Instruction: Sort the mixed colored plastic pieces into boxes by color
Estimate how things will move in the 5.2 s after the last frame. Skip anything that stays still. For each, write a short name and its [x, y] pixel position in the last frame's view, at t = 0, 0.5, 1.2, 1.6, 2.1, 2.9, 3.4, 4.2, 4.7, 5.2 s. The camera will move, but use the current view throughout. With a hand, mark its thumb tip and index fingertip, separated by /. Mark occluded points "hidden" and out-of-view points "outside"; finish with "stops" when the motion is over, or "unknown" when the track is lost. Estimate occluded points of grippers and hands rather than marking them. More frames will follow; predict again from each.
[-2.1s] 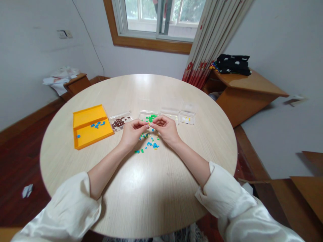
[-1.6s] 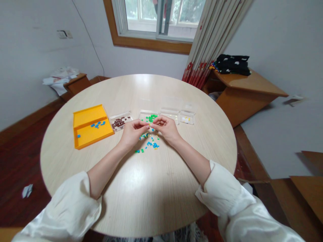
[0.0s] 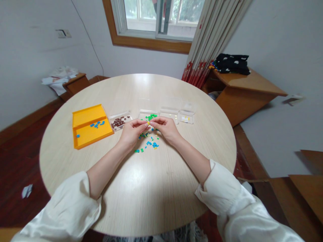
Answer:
right hand: [149, 123]/[150, 123] [149, 124]/[150, 124] [149, 125]/[151, 125] [149, 126]/[150, 125] [150, 127]/[151, 126] [158, 115]/[156, 117] [157, 131]/[155, 132] [157, 129]/[156, 131] [153, 127]/[152, 127] [154, 126]/[151, 126]

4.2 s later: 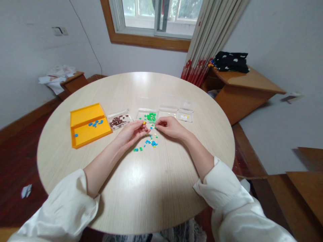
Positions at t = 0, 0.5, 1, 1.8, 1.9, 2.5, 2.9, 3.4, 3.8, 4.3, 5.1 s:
small yellow plastic piece: [144, 123] [145, 123] [145, 123] [146, 123] [147, 124] [149, 125] [149, 125] [149, 125] [150, 127] [150, 127] [150, 130]
left hand: [144, 122]/[144, 124] [144, 123]/[144, 122] [145, 123]/[146, 121] [146, 125]/[145, 122] [146, 125]/[146, 123] [148, 126]/[148, 124] [149, 126]/[148, 125] [150, 126]/[148, 125] [150, 128]/[148, 127] [150, 128]/[148, 128] [151, 131]/[148, 130]
right hand: [156, 128]/[155, 129] [152, 125]/[151, 126] [152, 124]/[150, 124] [152, 124]/[151, 123] [152, 124]/[151, 123] [150, 125]/[151, 125] [149, 127]/[148, 126] [149, 127]/[151, 125] [149, 128]/[152, 127] [151, 129]/[152, 128] [150, 132]/[153, 130]

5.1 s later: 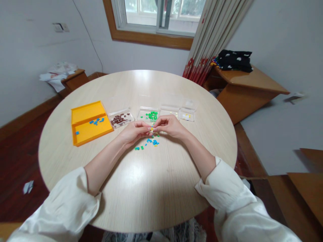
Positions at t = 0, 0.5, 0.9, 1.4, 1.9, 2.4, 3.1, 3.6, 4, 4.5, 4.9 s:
left hand: [153, 129]/[149, 128] [153, 129]/[149, 129] [153, 129]/[149, 129] [153, 129]/[149, 129] [153, 130]/[150, 130] [151, 125]/[149, 123] stops
right hand: [152, 130]/[155, 129] [152, 131]/[155, 129] [152, 131]/[155, 129] [152, 131]/[155, 129] [151, 131]/[155, 130] [151, 124]/[153, 123] [149, 125]/[150, 125] [149, 124]/[151, 126] [147, 126]/[151, 129] [149, 127]/[152, 130] [150, 127]/[151, 130]

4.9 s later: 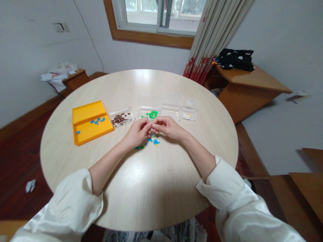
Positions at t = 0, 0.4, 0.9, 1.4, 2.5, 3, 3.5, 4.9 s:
left hand: [153, 123]/[150, 131] [154, 122]/[150, 130] [152, 124]/[148, 133] [155, 124]/[147, 134] [154, 119]/[148, 128] [150, 116]/[145, 126] [148, 115]/[144, 126] [154, 119]/[147, 129]
right hand: [151, 126]/[152, 130] [151, 126]/[152, 129] [151, 127]/[152, 130] [151, 128]/[152, 130] [149, 122]/[154, 128] [192, 98]/[192, 104] [195, 103]/[194, 105] [149, 123]/[151, 129]

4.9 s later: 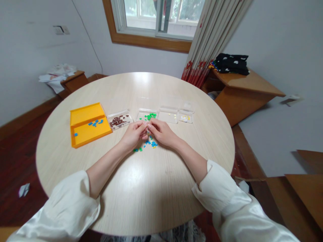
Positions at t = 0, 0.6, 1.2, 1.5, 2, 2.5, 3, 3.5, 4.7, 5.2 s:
small yellow plastic piece: hidden [146, 126] [147, 127] [148, 127] [148, 127] [148, 126] [148, 125] [143, 122] [140, 120] [144, 124]
left hand: [153, 122]/[145, 131] [150, 119]/[144, 129] [151, 122]/[144, 131] [150, 123]/[147, 131] [148, 124]/[148, 132] [149, 124]/[146, 132] [151, 122]/[143, 131] [144, 120]/[143, 127] [141, 118]/[142, 120] [145, 119]/[143, 126]
right hand: [147, 125]/[150, 131] [147, 124]/[148, 130] [147, 126]/[151, 132] [146, 123]/[151, 131] [147, 124]/[150, 129] [148, 125]/[151, 129] [148, 125]/[149, 129] [163, 113]/[164, 118] [198, 104]/[198, 110] [159, 115]/[159, 118]

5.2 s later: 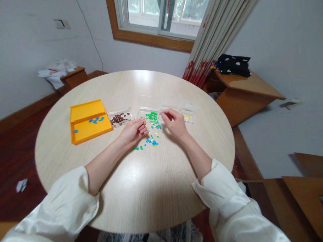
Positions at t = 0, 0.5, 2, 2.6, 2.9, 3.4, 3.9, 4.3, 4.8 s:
small yellow plastic piece: [155, 146] [155, 146] [155, 146] [155, 146] [155, 146] [155, 129] [134, 113] [130, 116] [135, 115]
left hand: [146, 117]/[144, 124] [151, 120]/[150, 127] [152, 148]/[157, 149] [150, 149]/[157, 148] [152, 148]/[157, 148] [156, 132]/[155, 129] [134, 113]/[132, 115] [132, 116]/[128, 119] [135, 113]/[133, 118]
right hand: [161, 114]/[160, 117] [149, 122]/[147, 125] [191, 109]/[188, 108] [190, 111]/[187, 110] [189, 111]/[186, 108] [185, 111]/[182, 109] [185, 110]/[181, 109] [185, 110]/[181, 108] [173, 112]/[168, 111]

